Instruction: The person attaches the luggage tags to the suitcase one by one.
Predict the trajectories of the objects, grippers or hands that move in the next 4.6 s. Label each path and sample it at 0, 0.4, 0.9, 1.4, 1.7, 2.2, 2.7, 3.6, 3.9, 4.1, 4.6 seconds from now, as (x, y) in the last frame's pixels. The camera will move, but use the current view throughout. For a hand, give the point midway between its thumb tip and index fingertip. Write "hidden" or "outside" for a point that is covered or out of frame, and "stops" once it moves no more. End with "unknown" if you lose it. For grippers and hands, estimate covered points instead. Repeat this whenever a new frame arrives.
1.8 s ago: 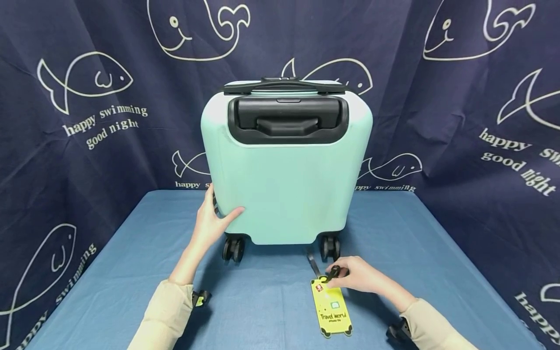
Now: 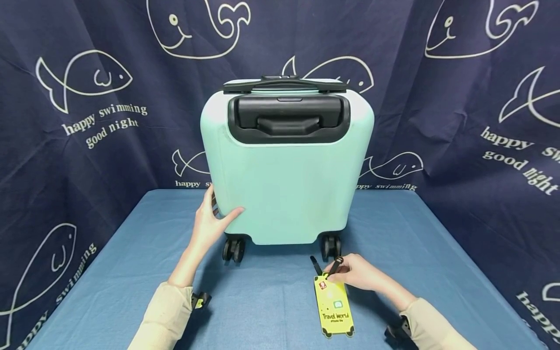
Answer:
yellow luggage tag with black strap: (333, 303) (334, 300) (338, 293) (346, 280) (347, 263) (349, 248) (352, 232) (357, 190) (357, 174) (357, 164) (349, 143)
right hand: (332, 278) (335, 274) (342, 270) (350, 255) (356, 241) (358, 225) (360, 207) (366, 161) (367, 143) (366, 131) (356, 109)

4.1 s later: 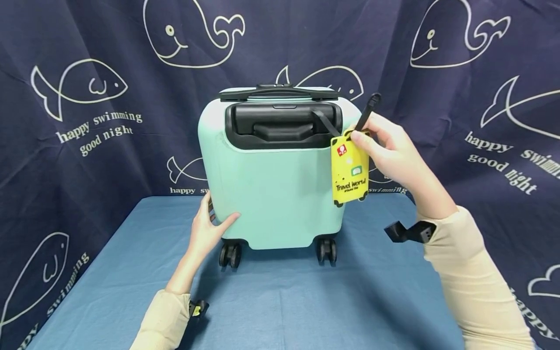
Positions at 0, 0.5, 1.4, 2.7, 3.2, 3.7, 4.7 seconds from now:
yellow luggage tag with black strap: (350, 167) (342, 147) (329, 134) (309, 123) (308, 117) stops
left hand: (229, 200) (228, 200) (229, 200) (229, 201) (229, 201) (229, 201) (216, 192)
right hand: (358, 136) (348, 115) (329, 103) (312, 93) (303, 84) stops

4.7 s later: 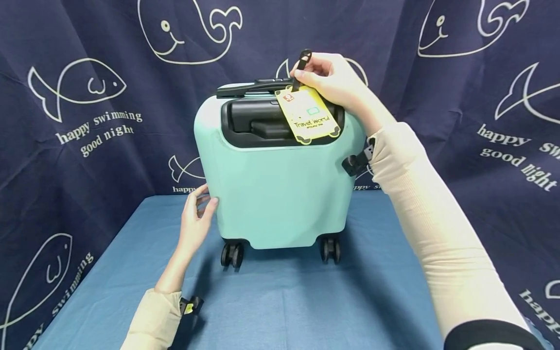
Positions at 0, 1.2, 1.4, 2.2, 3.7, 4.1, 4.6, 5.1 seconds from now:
left hand: (215, 191) (199, 135) (201, 123) (219, 83) (277, 64) (275, 73) (275, 68) (281, 66)

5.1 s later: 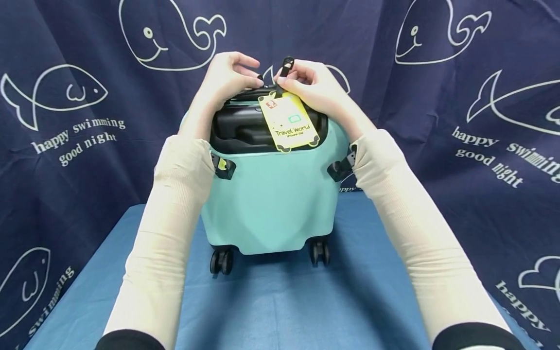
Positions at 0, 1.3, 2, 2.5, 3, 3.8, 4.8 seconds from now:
yellow luggage tag with black strap: (288, 120) (279, 116) stops
left hand: (265, 74) (266, 67) (266, 75) (267, 72) (266, 77) (270, 81) (273, 81)
right hand: (287, 83) (285, 82) (284, 84) (283, 83) (285, 74) (283, 66) (279, 71)

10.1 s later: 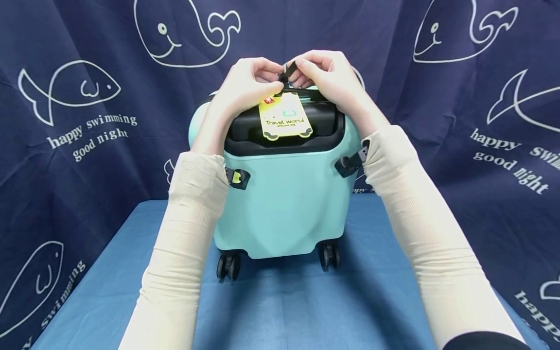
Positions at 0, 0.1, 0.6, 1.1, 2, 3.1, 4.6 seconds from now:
right hand: (297, 64) (299, 62) (301, 63) (295, 67) (293, 73) (294, 77) (295, 78)

